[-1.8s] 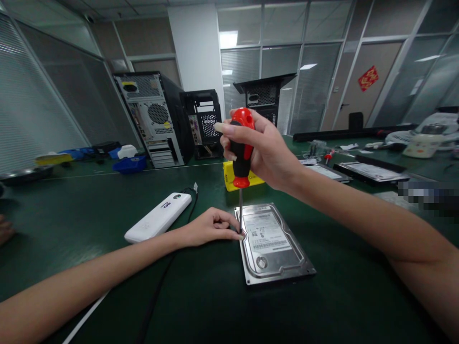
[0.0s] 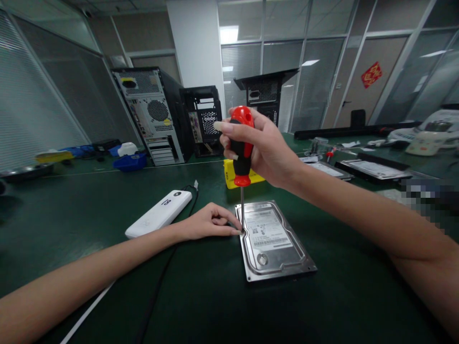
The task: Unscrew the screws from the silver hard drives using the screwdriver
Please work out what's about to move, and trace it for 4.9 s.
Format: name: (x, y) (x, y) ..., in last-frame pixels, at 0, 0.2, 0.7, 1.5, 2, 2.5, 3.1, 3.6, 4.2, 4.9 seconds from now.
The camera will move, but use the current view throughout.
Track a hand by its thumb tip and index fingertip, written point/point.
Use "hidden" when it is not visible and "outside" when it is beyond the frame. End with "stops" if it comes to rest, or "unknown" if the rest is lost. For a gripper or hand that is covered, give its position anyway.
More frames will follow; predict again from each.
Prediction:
red and black screwdriver: (242, 163) (242, 165) (243, 162) (242, 164) (241, 165) (237, 166) (237, 167) (231, 170) (241, 166) (234, 167)
right hand: (221, 129)/(232, 118) (222, 128)/(232, 119) (223, 125)/(232, 113) (221, 130)/(230, 117) (220, 132)/(232, 119) (218, 131)/(219, 120) (225, 119)/(221, 115) (222, 119)/(200, 113) (222, 128)/(228, 117) (231, 118)/(213, 113)

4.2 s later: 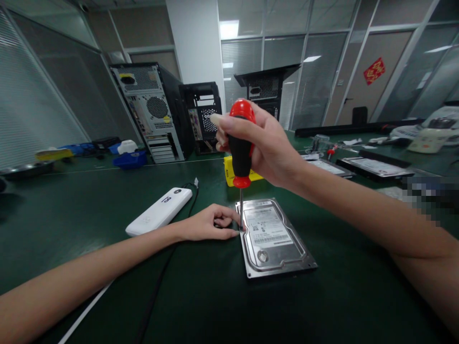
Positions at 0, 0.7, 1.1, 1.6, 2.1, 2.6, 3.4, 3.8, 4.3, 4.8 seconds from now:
red and black screwdriver: (242, 162) (235, 163) (237, 163) (235, 164) (233, 168) (239, 170) (237, 163) stops
right hand: (222, 123)/(228, 112) (231, 113)/(212, 107) (223, 124)/(222, 116) (228, 110)/(209, 106) (219, 126)/(215, 118) (215, 122)/(212, 119) (231, 100)/(213, 107) (220, 133)/(215, 122) (225, 137)/(220, 123) (223, 126)/(214, 111)

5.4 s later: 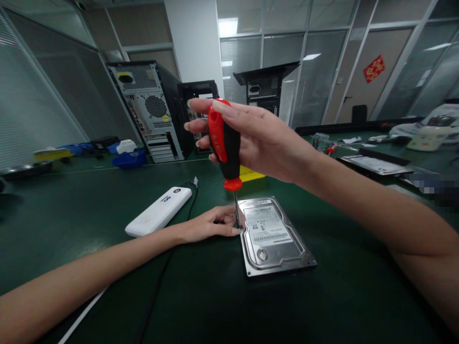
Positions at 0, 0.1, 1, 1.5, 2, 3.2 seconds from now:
right hand: (224, 113)/(193, 106) (229, 107)/(197, 103) (230, 115)/(213, 113) (220, 124)/(215, 121) (226, 121)/(202, 102) (222, 122)/(211, 115)

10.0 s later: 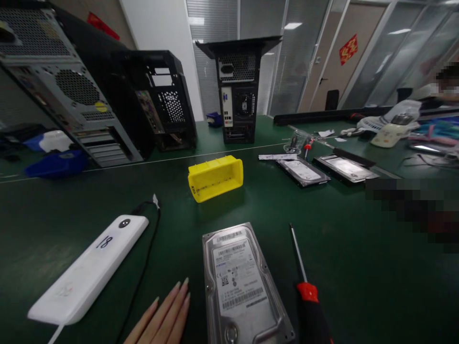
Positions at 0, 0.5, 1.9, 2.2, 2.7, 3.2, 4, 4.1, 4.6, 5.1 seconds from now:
red and black screwdriver: (312, 311) (312, 311) (299, 291) (291, 262) stops
silver hard drive: (240, 281) (240, 281) (248, 254) stops

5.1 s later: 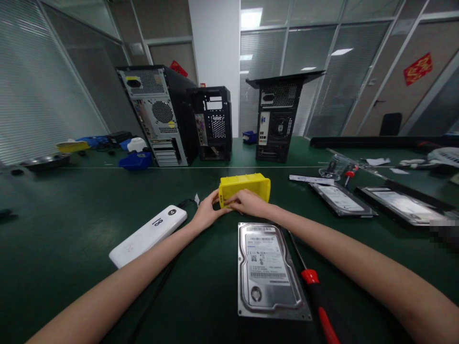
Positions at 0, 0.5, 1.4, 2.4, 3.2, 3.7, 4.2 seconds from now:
left hand: (232, 210)/(228, 190) (231, 208)/(227, 189) (231, 208)/(228, 191) (234, 215)/(245, 215) (233, 216)/(240, 221) (235, 219)/(242, 222) (236, 220)/(242, 223)
right hand: (229, 206)/(224, 204) (227, 203)/(224, 202) (228, 203)/(225, 202) (294, 259)/(291, 261) (290, 257)/(292, 264) (288, 256)/(293, 260) (288, 260)/(299, 261)

